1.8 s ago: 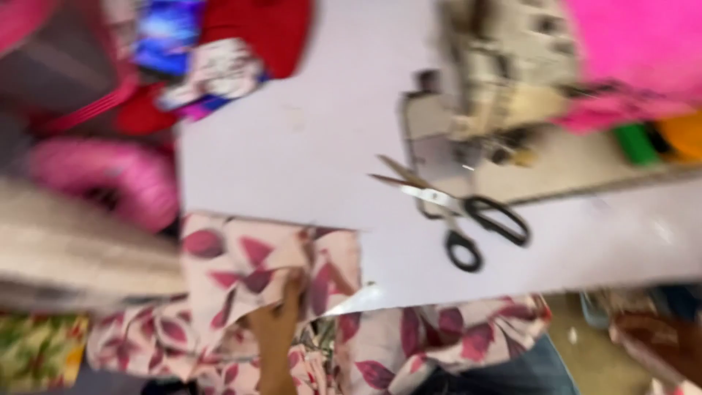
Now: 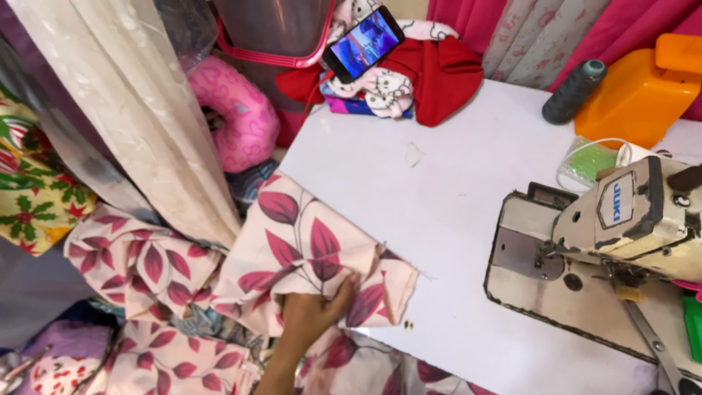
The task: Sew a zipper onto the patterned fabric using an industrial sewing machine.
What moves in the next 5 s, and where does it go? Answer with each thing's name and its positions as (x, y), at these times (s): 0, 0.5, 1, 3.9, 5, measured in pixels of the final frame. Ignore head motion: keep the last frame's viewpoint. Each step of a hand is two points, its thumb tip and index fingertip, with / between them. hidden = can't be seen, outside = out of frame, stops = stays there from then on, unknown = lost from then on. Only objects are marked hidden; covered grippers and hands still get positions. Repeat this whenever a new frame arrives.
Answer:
pink leaf-patterned fabric with white zipper: (313, 258) (313, 264) (313, 268) outside (407, 267)
left hand: (353, 280)/(352, 283) (353, 280)/(348, 285) (356, 283)/(347, 267) outside (456, 276)/(473, 246)

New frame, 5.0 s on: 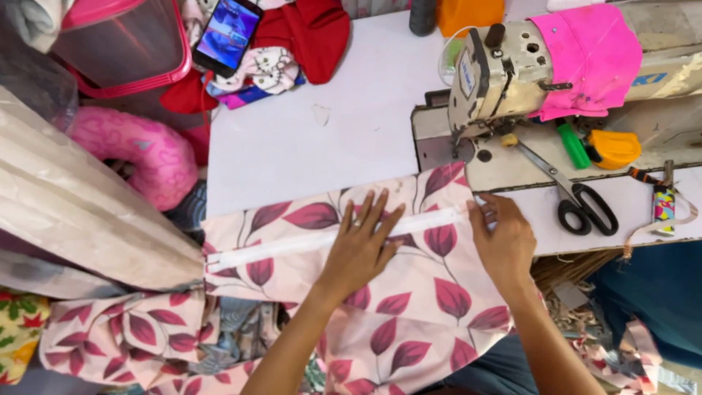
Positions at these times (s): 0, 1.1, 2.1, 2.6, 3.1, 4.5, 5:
pink leaf-patterned fabric with white zipper: (356, 255) (351, 278) (360, 281) (356, 283) (374, 277) (381, 275) (382, 276)
left hand: (401, 242)/(403, 207) (450, 210)/(447, 186) (474, 221)/(442, 211) (454, 228)/(455, 224) (454, 223)/(458, 220) (463, 217)/(466, 215) (463, 220)/(466, 216)
right hand: (475, 205)/(485, 197) (466, 239)/(475, 226) (471, 248)/(471, 249) (467, 252)/(466, 245) (465, 253)/(458, 248) (461, 262)/(459, 258) (465, 258)/(467, 254)

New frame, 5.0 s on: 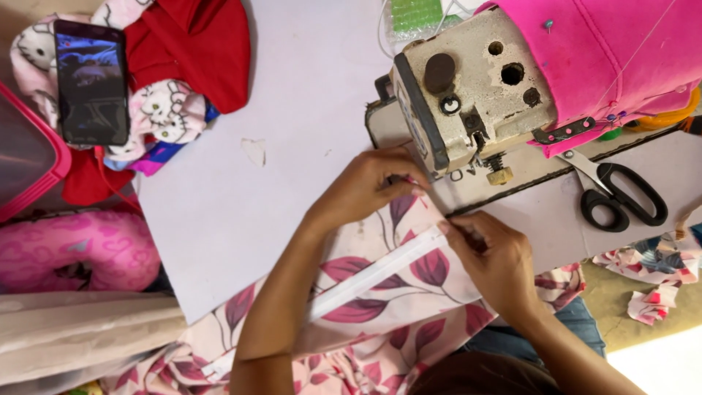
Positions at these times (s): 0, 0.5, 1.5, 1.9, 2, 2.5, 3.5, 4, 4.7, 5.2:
pink leaf-patterned fabric with white zipper: (351, 287) (350, 294) (329, 308) (331, 304) (330, 305) (346, 301) (353, 306) (358, 301) stops
left hand: (429, 194)/(432, 188) (430, 204)/(428, 200) (422, 230)/(431, 222) (442, 208)/(445, 207) (439, 206)/(442, 208) (426, 223)/(430, 218) (439, 215)/(437, 212) (442, 205)/(444, 204) (443, 198)/(444, 206) (444, 193)/(442, 200)
right hand: (446, 231)/(448, 224) (442, 234)/(449, 234) (439, 240)/(437, 238) (439, 241)/(439, 236) (440, 242)/(439, 236) (442, 240)/(442, 236) (449, 233)/(451, 230) (454, 231)/(456, 226) (464, 231)/(455, 219) (465, 227)/(453, 216)

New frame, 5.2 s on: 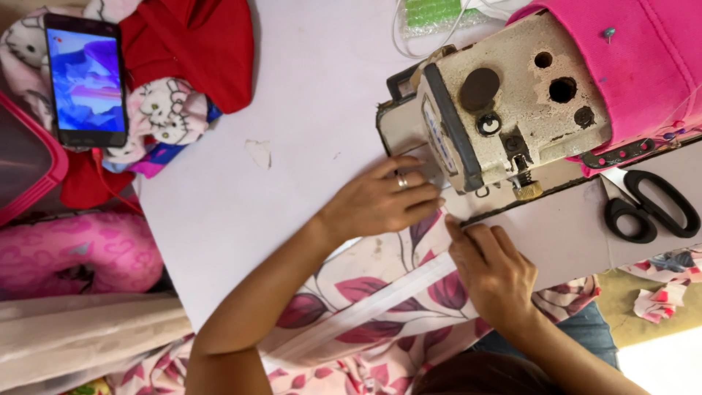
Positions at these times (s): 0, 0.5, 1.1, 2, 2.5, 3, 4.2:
pink leaf-patterned fabric with white zipper: (351, 305) (338, 319) (328, 324) (316, 327) (316, 323) (312, 324) (323, 321)
left hand: (436, 196)/(434, 204) (414, 230)/(426, 205) (421, 218)/(412, 212) (416, 200)/(402, 206) (413, 195)/(400, 200) (417, 192)/(409, 195) (414, 191)/(423, 198)
right hand: (458, 230)/(446, 219) (452, 231)/(432, 219) (440, 238)/(438, 226) (435, 235)/(419, 229) (430, 233)/(416, 227) (431, 233)/(415, 223) (452, 235)/(430, 222)

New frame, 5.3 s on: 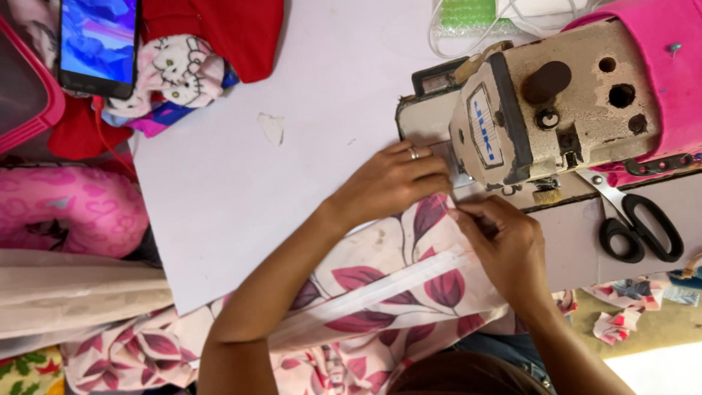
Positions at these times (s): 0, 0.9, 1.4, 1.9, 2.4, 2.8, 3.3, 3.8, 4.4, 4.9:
pink leaf-patterned fabric with white zipper: (346, 296) (332, 297) (327, 302) (328, 298) (332, 285) (332, 283) (336, 280) (335, 277) (335, 278) (333, 286)
left hand: (451, 189)/(450, 188) (458, 194)/(446, 199) (434, 186)/(426, 199) (432, 200)/(433, 194) (447, 187)/(449, 182) (448, 189)/(443, 188) (457, 185)/(446, 187) (456, 182)/(451, 181) (452, 182)/(442, 185) (453, 182)/(444, 187)
right hand: (449, 214)/(453, 209) (460, 210)/(453, 207) (457, 208)/(450, 202) (447, 205)/(453, 220) (462, 198)/(468, 212) (462, 199)/(467, 206) (474, 198)/(475, 208) (471, 192)/(473, 199) (472, 191)/(474, 203) (468, 185)/(472, 197)

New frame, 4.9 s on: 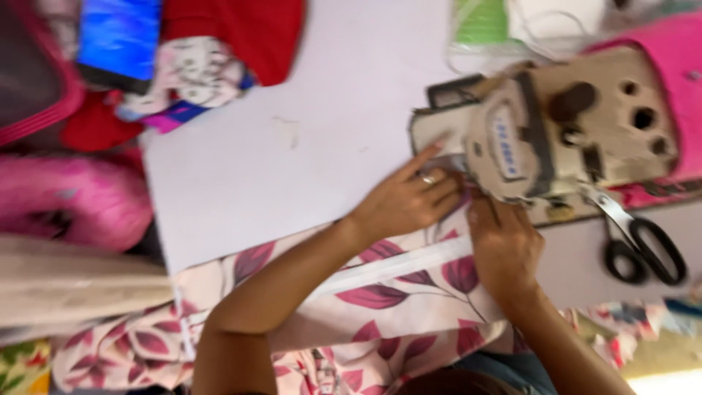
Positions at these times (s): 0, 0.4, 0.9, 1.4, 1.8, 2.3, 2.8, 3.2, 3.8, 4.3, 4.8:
pink leaf-patterned fabric with white zipper: (340, 285) (328, 271) (322, 263) (319, 258) (319, 256) (319, 265) (319, 264) (313, 265) (322, 266) (318, 268) (336, 280)
left hand: (463, 190)/(454, 195) (441, 177)/(444, 184) (432, 192)/(435, 189) (443, 204)/(443, 207) (446, 217)/(452, 213) (432, 205)/(455, 208) (442, 208)/(453, 213) (455, 207)/(462, 211) (452, 220)/(462, 220) (458, 208)/(470, 209) (478, 224)/(492, 221)
right hand: (476, 195)/(479, 207) (462, 183)/(467, 195) (472, 197)/(470, 180) (468, 201)/(464, 204) (473, 212)/(467, 206) (461, 223)/(469, 215) (468, 238)/(473, 222) (462, 232)/(466, 230) (469, 232)/(474, 235) (468, 233)/(473, 237) (471, 242)/(481, 242)

